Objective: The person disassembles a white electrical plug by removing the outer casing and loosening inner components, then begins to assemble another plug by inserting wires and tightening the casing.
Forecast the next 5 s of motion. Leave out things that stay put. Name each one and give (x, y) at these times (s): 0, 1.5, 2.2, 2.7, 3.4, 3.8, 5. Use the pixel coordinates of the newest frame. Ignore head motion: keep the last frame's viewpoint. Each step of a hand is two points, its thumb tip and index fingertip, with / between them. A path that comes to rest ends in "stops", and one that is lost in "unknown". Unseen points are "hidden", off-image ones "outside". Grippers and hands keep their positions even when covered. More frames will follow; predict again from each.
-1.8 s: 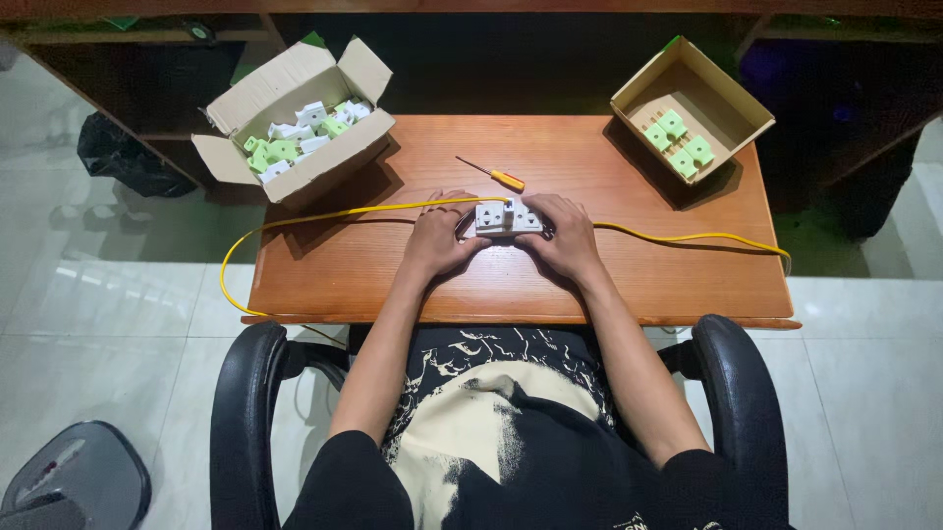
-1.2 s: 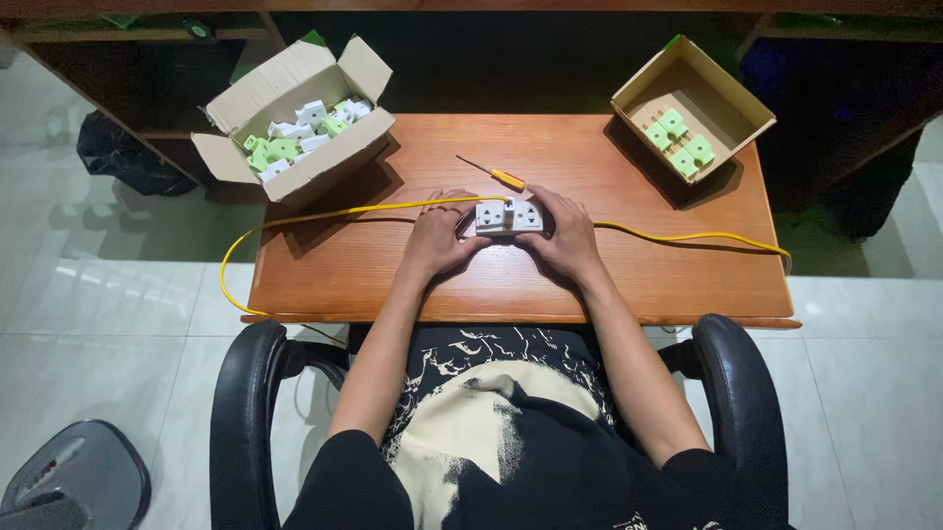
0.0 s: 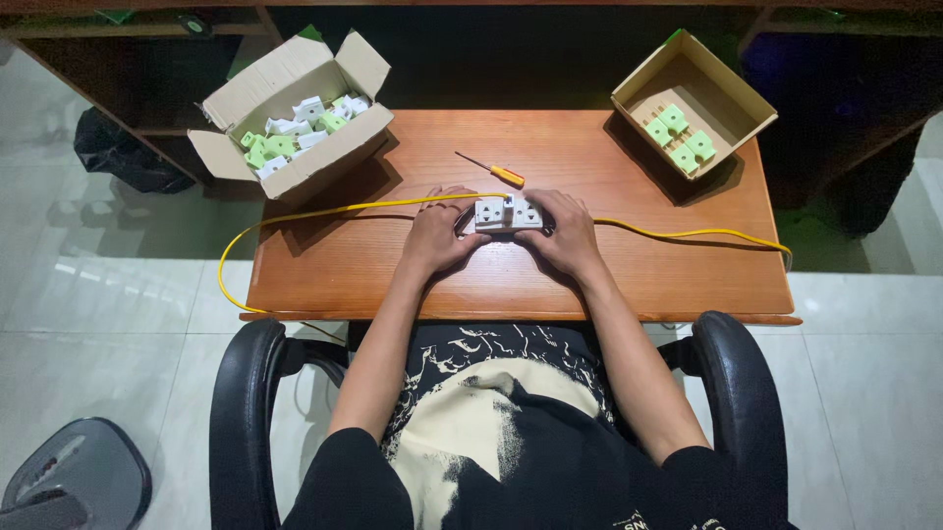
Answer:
right hand: (516, 239)/(521, 192) (518, 238)/(530, 177) (518, 238)/(530, 175) (515, 239)/(518, 192) (515, 240)/(522, 194) (515, 239)/(525, 183) (514, 239)/(519, 195)

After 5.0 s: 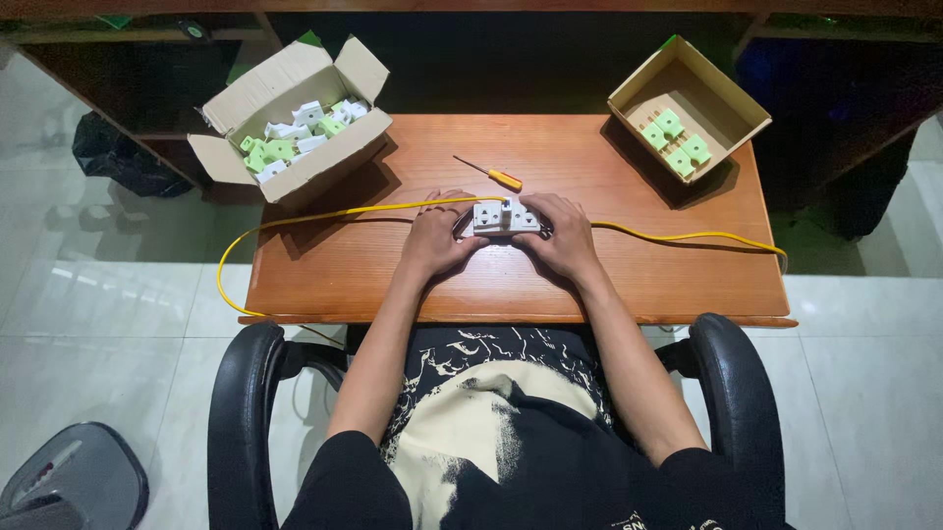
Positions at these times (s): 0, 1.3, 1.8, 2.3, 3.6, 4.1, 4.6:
white power strip: (507, 219) (506, 217) (516, 221) (516, 219) (571, 192) (566, 182) (568, 181)
left hand: (482, 245)/(479, 206) (486, 242)/(479, 204) (519, 218)/(517, 199) (516, 211)/(518, 198) (474, 223)/(480, 204) (483, 226)/(488, 206) (492, 246)/(493, 254)
right hand: (512, 242)/(517, 198) (513, 240)/(518, 198) (515, 241)/(516, 199) (512, 240)/(513, 198) (568, 216)/(600, 170) (547, 201)/(575, 164) (509, 203)/(504, 190)

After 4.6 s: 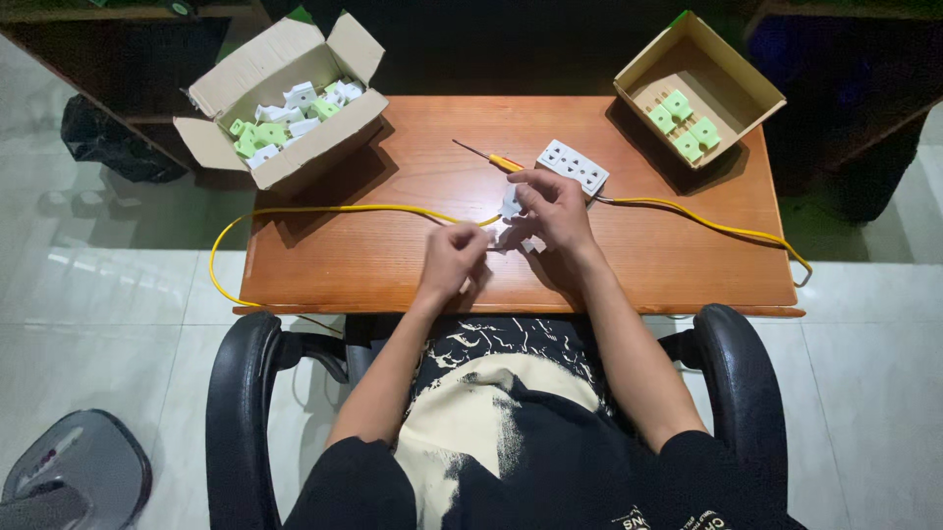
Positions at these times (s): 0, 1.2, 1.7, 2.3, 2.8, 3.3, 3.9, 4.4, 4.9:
white plug body: (511, 203) (472, 174) (476, 178) stops
yellow-handled screwdriver: (491, 158) (525, 191) stops
yellow plug cable: (357, 208) (337, 205) stops
left hand: (493, 236)/(494, 244) (473, 189)/(467, 176) (478, 194)/(471, 182) stops
right hand: (511, 191)/(506, 178) (546, 175)/(544, 184) (539, 182)/(542, 178) (535, 180)/(528, 176) (522, 189)/(526, 190) (529, 187)/(537, 176) (530, 190)/(533, 172) (531, 192)/(530, 162) (541, 181)/(529, 177)

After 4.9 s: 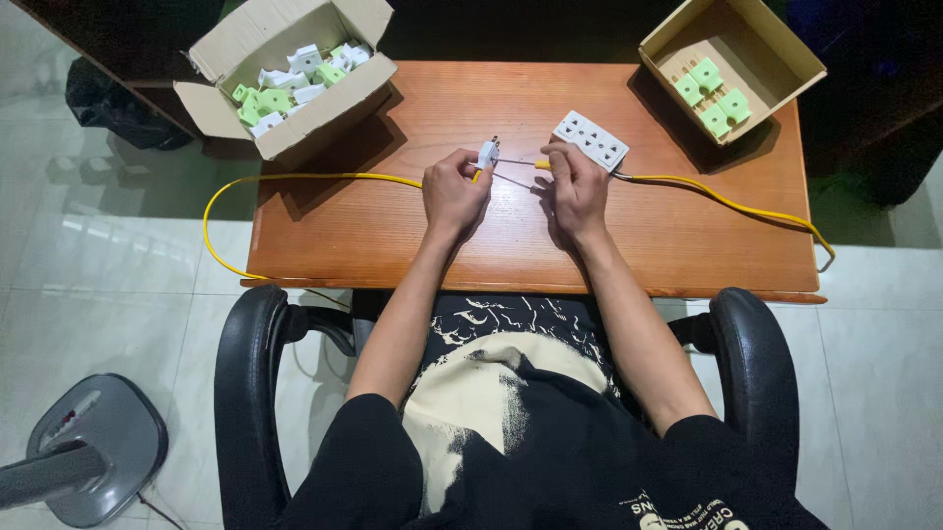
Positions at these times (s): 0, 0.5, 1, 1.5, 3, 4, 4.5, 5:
right hand: (556, 153)/(543, 149) (539, 169)/(549, 129) (546, 174)/(546, 131) (549, 158)/(546, 142) (546, 163)/(542, 144) (534, 165)/(524, 149) (536, 184)/(530, 142) (542, 178)/(531, 155)

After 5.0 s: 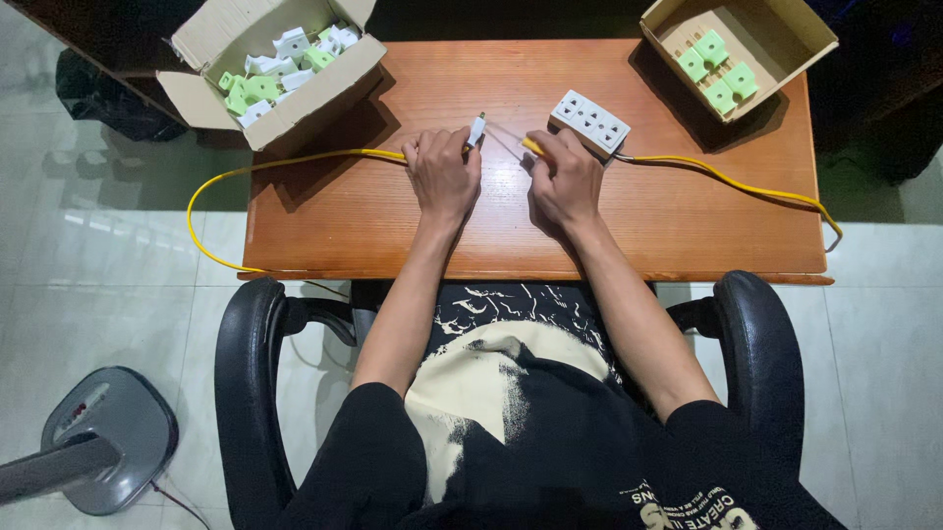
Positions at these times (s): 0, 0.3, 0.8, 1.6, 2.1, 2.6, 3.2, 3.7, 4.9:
white plug body: (476, 131) (476, 128) (471, 130) (496, 194) stops
white plug cover: hidden hidden hidden hidden (496, 188) (508, 162) (510, 163) (519, 158) (519, 158)
yellow-handled screwdriver: (526, 141) (535, 134) (531, 138) (529, 136) (529, 136) (529, 136) (529, 136) (545, 131) (527, 163)
yellow plug cable: (332, 153) (332, 151) (327, 152) (341, 173) stops
metal plug pin: hidden hidden hidden hidden hidden hidden (475, 154) (474, 135) (474, 141)
left hand: (475, 148)/(471, 131) (474, 146)/(469, 128) (472, 136)/(465, 119) (501, 206)/(488, 188) (491, 209)/(485, 188) (490, 210)/(488, 188) (464, 164)/(465, 158) (473, 146)/(479, 134) (483, 149)/(476, 139)
right hand: (539, 161)/(527, 137) (537, 154)/(537, 125) (527, 162)/(534, 127) (496, 211)/(500, 186) (495, 202)/(500, 183) (516, 170)/(515, 158) (515, 168)/(524, 156) (565, 148)/(556, 124) (539, 161)/(530, 161)

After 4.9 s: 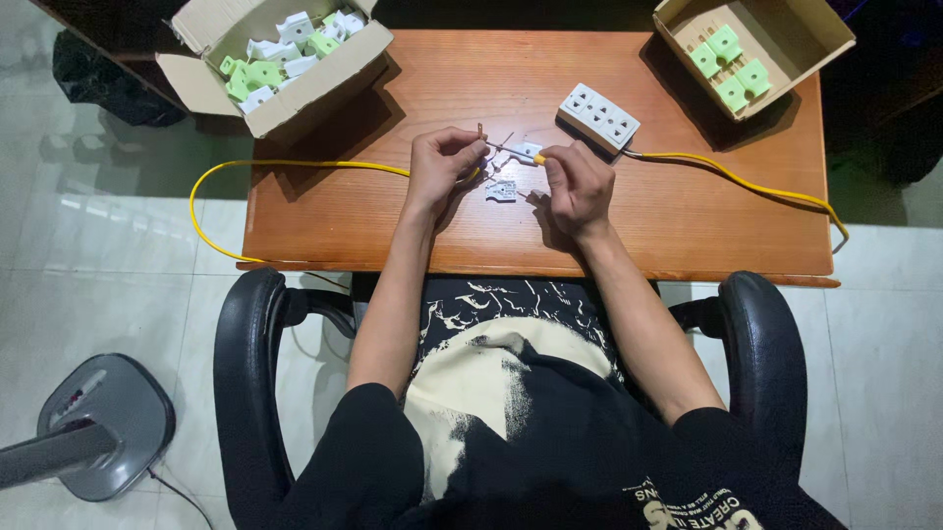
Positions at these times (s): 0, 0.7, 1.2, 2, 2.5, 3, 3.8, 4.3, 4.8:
yellow-handled screwdriver: (536, 159) (535, 160) (538, 155) (538, 157) (539, 160) (562, 137) (541, 183) (534, 191) (538, 191)
metal plug pin: (480, 134) (481, 138) (482, 136) (484, 139) (484, 140) (489, 143) (514, 172) (514, 185) (514, 182)
left hand: (489, 142)/(483, 132) (484, 138)/(481, 133) (485, 139)/(483, 135) (485, 142)/(483, 136) (486, 142)/(483, 136) (490, 147)/(487, 138) (509, 168)/(513, 158) (508, 174)/(508, 137) (503, 185)/(508, 144)
right hand: (548, 156)/(539, 156) (540, 156)/(535, 154) (539, 160)/(539, 136) (537, 162)/(539, 137) (545, 154)/(536, 149) (564, 139)/(564, 120) (530, 167)/(524, 168) (511, 177)/(510, 166) (512, 169)/(514, 162)

